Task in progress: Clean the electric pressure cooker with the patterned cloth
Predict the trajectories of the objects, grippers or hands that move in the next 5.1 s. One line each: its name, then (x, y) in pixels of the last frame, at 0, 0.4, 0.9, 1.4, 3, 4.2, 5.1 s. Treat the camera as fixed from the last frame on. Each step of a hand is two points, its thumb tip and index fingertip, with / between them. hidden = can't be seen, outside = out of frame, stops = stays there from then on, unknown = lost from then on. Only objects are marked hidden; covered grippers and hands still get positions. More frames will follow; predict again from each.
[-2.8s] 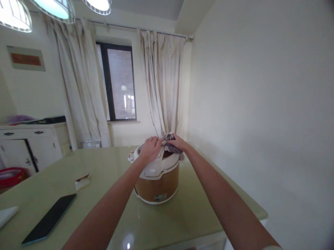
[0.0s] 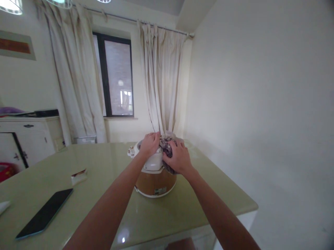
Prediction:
patterned gray cloth: (168, 149) (171, 143) (174, 182) (171, 183) hidden (181, 158) (175, 182)
left hand: (159, 135)/(160, 137) (158, 135)/(160, 138) (160, 138)/(161, 137) (160, 139)/(162, 136) (157, 132)/(160, 139) (154, 129)/(159, 136) (155, 130)/(160, 137)
right hand: (165, 150)/(168, 142) (169, 136)/(169, 136) (181, 169)/(179, 167) (175, 176)/(177, 171) unknown

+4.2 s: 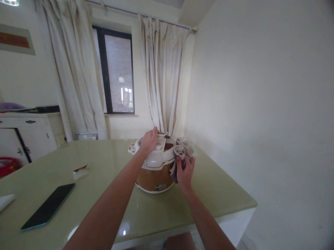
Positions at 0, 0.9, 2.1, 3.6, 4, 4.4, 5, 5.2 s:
patterned gray cloth: (182, 156) (175, 179) (170, 167) hidden (169, 159) (176, 157) (173, 163) (168, 148)
right hand: (178, 158)/(178, 155) (178, 168)/(175, 168) (167, 173)/(167, 165) unknown

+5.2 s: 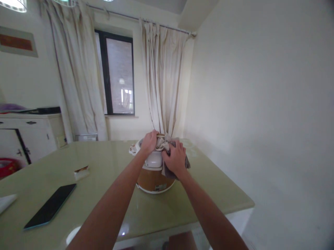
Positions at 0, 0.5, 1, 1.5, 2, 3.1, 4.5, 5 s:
patterned gray cloth: (168, 149) (169, 153) (165, 148) (167, 152) (148, 148) (137, 144) (160, 172) (146, 174)
left hand: (154, 130)/(161, 135) (146, 132)/(153, 133) (158, 136)/(149, 122) (159, 151)/(160, 145) (145, 145)/(146, 139) (141, 139)/(140, 140) (164, 187)/(171, 186) unknown
right hand: (165, 150)/(166, 148) (150, 142)/(149, 140) (145, 133)/(139, 130) (158, 132)/(155, 135) (153, 133)/(153, 136) (155, 130)/(154, 135) (156, 131)/(154, 135) (153, 134)/(151, 135)

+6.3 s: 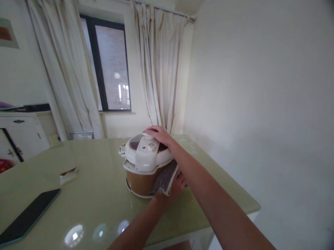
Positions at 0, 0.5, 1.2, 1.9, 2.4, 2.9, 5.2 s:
patterned gray cloth: (166, 179) (168, 189) (143, 183) (120, 179) (137, 189) (133, 174) (144, 139)
left hand: (181, 181)/(188, 177) (173, 202)/(180, 200) unknown
right hand: (146, 131)/(144, 132) (146, 131)/(144, 131) (145, 131)/(145, 132) (145, 131)/(144, 132) (146, 131)/(145, 132) (146, 131)/(145, 132) (156, 122)/(154, 128)

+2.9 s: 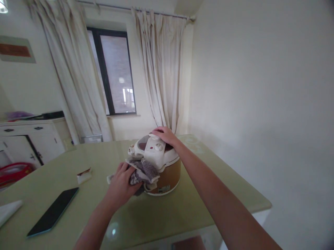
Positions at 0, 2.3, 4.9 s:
patterned gray cloth: (142, 173) (151, 140) (154, 172)
left hand: (138, 178)/(140, 168) (159, 137)/(153, 139) (148, 180)/(158, 173)
right hand: (152, 132)/(151, 133) (162, 123)/(159, 129) (176, 158)/(171, 154)

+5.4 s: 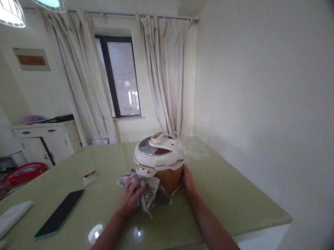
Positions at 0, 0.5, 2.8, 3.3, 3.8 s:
patterned gray cloth: (146, 190) (139, 143) (151, 193) (129, 161) (131, 158)
left hand: (143, 196)/(151, 193) (144, 142)/(144, 144) (146, 195)/(148, 184) (132, 155)/(137, 158) (136, 145)/(142, 150)

